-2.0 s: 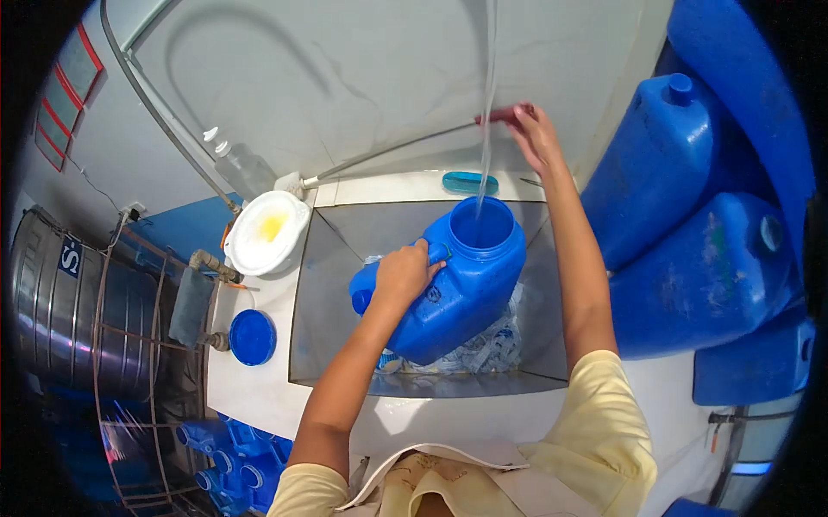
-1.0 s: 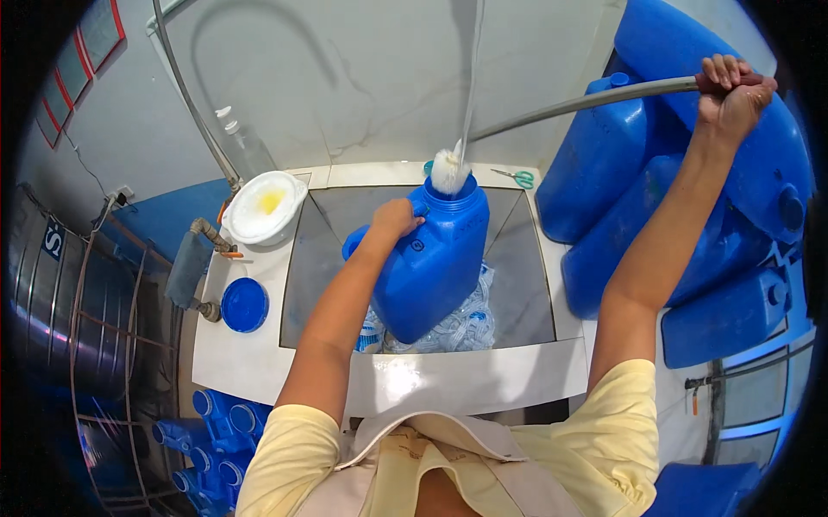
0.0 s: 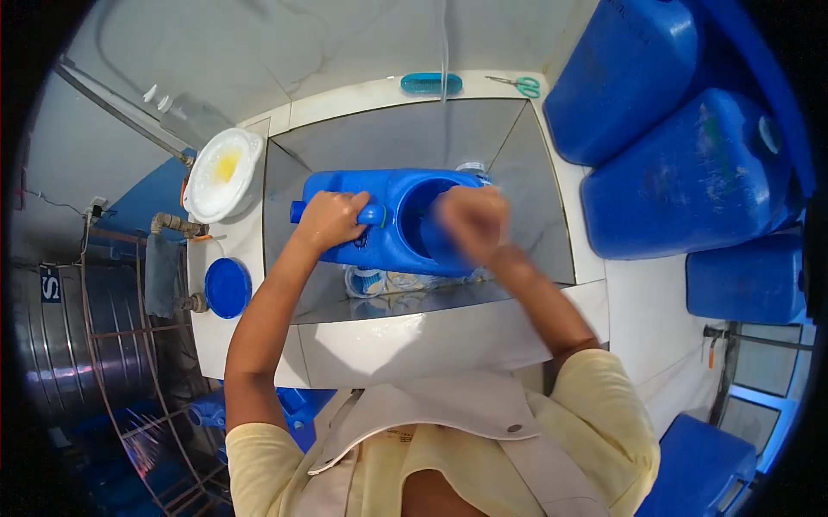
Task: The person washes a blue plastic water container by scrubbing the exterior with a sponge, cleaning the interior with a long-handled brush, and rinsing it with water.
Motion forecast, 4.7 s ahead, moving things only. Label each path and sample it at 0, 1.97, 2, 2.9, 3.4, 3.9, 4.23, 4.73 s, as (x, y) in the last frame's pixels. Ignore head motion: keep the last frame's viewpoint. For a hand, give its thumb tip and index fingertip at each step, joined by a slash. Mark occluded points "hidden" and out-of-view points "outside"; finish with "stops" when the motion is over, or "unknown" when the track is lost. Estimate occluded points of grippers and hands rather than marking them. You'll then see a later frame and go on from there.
dark blue plastic water container: (388, 222) (406, 231) (402, 233) (409, 240) (413, 236) (407, 231) (422, 223) (416, 202)
long-handled brush with red grip: (453, 217) (503, 250) (508, 254) (506, 227) (485, 217) (466, 206) (629, 291) (762, 264)
left hand: (361, 221)/(361, 205) (395, 229)/(395, 214) (390, 230)/(391, 214) (382, 234)/(383, 221) (393, 230)/(390, 218) (384, 228)/(376, 216) (397, 195)/(387, 187) (403, 164)/(391, 160)
right hand: (442, 212)/(459, 223) (485, 254)/(481, 256) (508, 249)/(495, 259) (520, 221)/(498, 243) (556, 203)/(511, 221) (537, 149)/(500, 180) unknown

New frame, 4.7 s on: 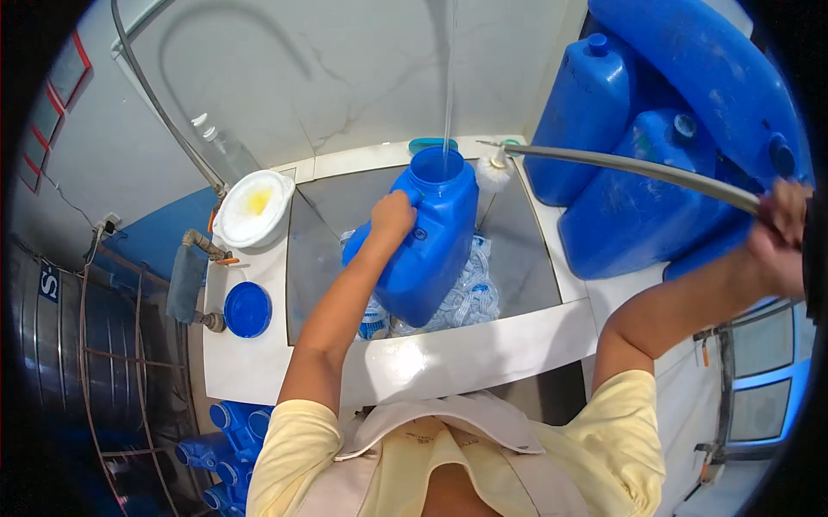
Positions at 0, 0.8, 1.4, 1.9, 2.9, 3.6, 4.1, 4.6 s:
dark blue plastic water container: (420, 242) (431, 240) (420, 242) (396, 209) (440, 176) (467, 169) (457, 171) (457, 171)
long-handled brush with red grip: (634, 165) (497, 206) stops
left hand: (410, 209)/(400, 207) (435, 185)/(420, 185) (347, 234)/(346, 231) (306, 283)/(333, 282) (218, 166)/(224, 162) (202, 235)/(202, 231) (212, 240)/(212, 239) (218, 239)/(213, 236)

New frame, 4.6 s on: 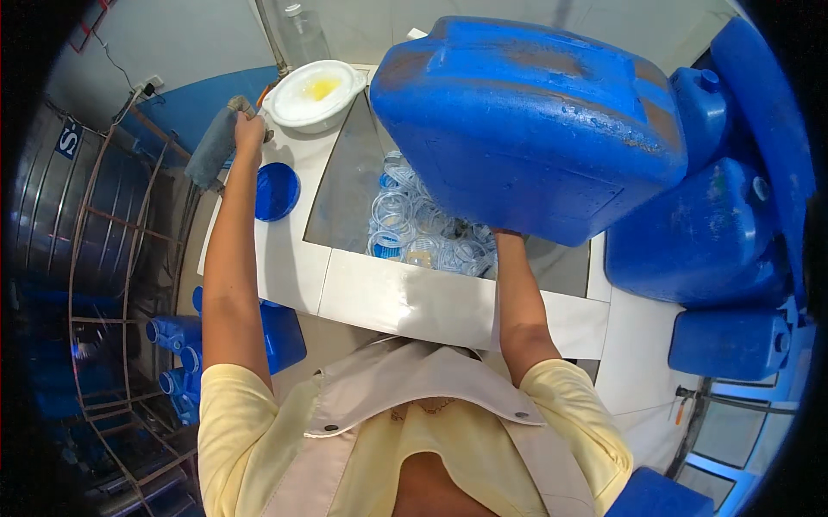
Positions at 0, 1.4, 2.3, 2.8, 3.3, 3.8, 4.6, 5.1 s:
dark blue plastic water container: (528, 129) (517, 127) (516, 122) (520, 100) (523, 141) (504, 222) (501, 234) (502, 230)
large round blue lid: (274, 191) (274, 191) (274, 191) (274, 191) (281, 184) (431, 118) (541, 119) (517, 129)
left hand: (259, 117)/(255, 113) (253, 122)/(249, 121) (290, 138)/(274, 129) (296, 108)/(309, 98) (300, 207)/(296, 199) (429, 107)/(426, 109) (535, 130)/(532, 125) (527, 255)/(520, 237)
right hand: (501, 185)/(500, 169) (512, 182)/(497, 169) (513, 176)/(493, 164) (485, 173)/(487, 160) (594, 215)/(588, 198) (526, 224)/(533, 204) (547, 161)/(555, 140) (513, 156)/(503, 145)

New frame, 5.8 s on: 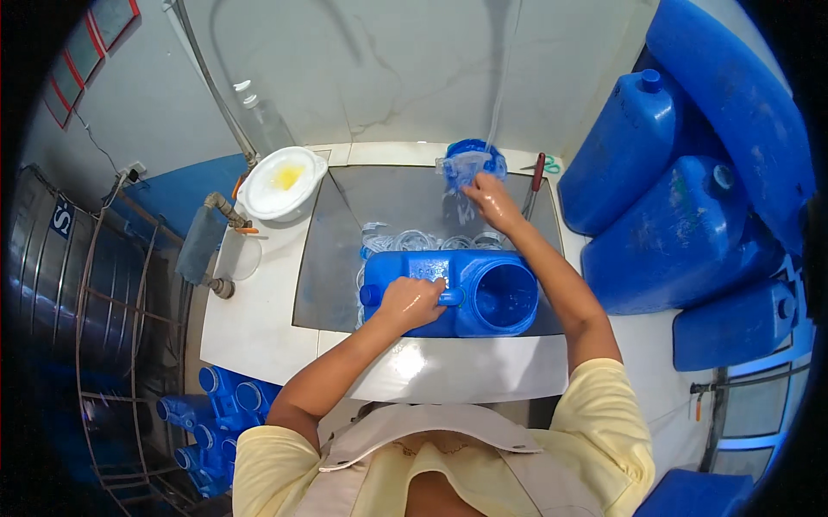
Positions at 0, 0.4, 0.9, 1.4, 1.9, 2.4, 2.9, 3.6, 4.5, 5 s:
dark blue plastic water container: (449, 292) (451, 292) (436, 271) (450, 263) (440, 260) (428, 266) (448, 258) (452, 260) (446, 241) (449, 251)
large round blue lid: (475, 165) (466, 188) (529, 195) (509, 238) (489, 263) (465, 281) (502, 236) (507, 241) (479, 175) (491, 214)
left hand: (442, 305)/(434, 293) (444, 303)/(435, 292) (426, 275)/(416, 258) (456, 261)/(447, 248) (439, 255)/(434, 242) (419, 264)/(416, 253) (448, 247)/(443, 240) (447, 247)/(443, 243) (441, 208)/(429, 191) (432, 230)/(428, 222)
right hand: (479, 201)/(464, 190) (462, 173)/(462, 170) (553, 170)/(543, 171) (485, 245)/(490, 211) (499, 306)/(465, 273) (482, 324)/(442, 294) (488, 258)/(489, 210) (487, 243)/(504, 211) (480, 148)/(474, 151) (483, 151)/(482, 159)

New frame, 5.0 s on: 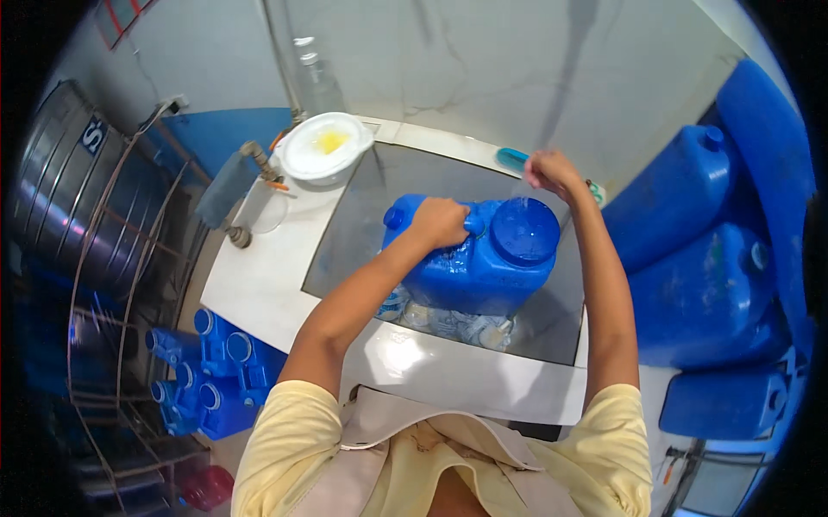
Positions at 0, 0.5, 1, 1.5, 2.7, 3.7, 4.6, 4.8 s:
dark blue plastic water container: (472, 255) (313, 216) (128, 377) (175, 482) (216, 477) (216, 477) hidden hidden
large round blue lid: (525, 229) (163, 216) (65, 415) (138, 467) (179, 471) hidden hidden hidden
light blue water container with white-rimmed lid: (175, 407) (175, 407) (175, 407) (175, 407) (175, 407) (107, 433) (458, 274) (490, 299)
small blue cap with plastic seal: hidden hidden hidden hidden hidden (145, 486) (367, 253) (425, 274)
left hand: (461, 229)/(459, 221) (210, 254)/(206, 237) (86, 436)/(83, 430) (161, 494)/(158, 498) (174, 428)/(166, 426) (116, 456)/(115, 455) (464, 287)/(450, 256) (499, 317)/(491, 291)
right hand: (530, 163)/(527, 171) (498, 138)/(489, 151) (156, 281)/(162, 281) (172, 382)/(176, 383) (209, 431)/(212, 429) (219, 416)/(219, 409) (580, 354)/(576, 339) (593, 279)/(583, 272)

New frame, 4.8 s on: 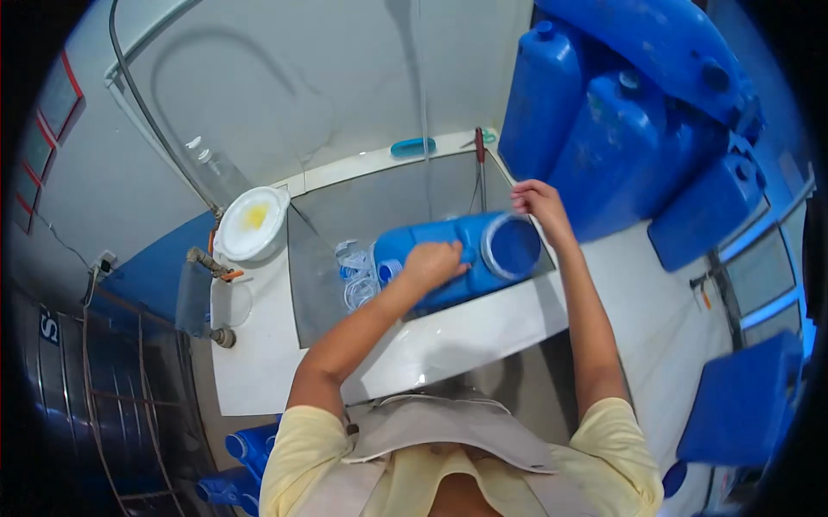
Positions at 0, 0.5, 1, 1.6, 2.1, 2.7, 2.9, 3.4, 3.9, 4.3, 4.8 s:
small blue cap with plastic seal: (389, 271) (422, 276) (427, 275) (425, 279) (425, 275) (376, 254) (355, 246) (338, 253) (321, 277) (328, 276) (344, 267)
scissors with mint green handles: (483, 138) (483, 138) (483, 138) (483, 138) (446, 145) (447, 157) (413, 184) (371, 258) (346, 254) (324, 263) (345, 232)
left hand: (468, 267)/(449, 253) (434, 286)/(425, 274) (439, 283)/(419, 270) (427, 289)/(417, 274) (437, 290)/(421, 273) (382, 246)/(377, 246) (361, 244)/(357, 242) (346, 254)/(338, 246) (335, 274)/(329, 266) (342, 277)/(335, 264) (354, 269)/(345, 265)
right hand: (520, 191)/(509, 191) (412, 181)/(409, 187) (419, 204)/(417, 210) (457, 170)/(455, 167) (442, 163)/(437, 157) (453, 166)/(453, 160) (428, 195)/(428, 195) (380, 256)/(386, 293) (348, 266)/(360, 268) (344, 269)/(344, 255) (350, 241)/(355, 228)

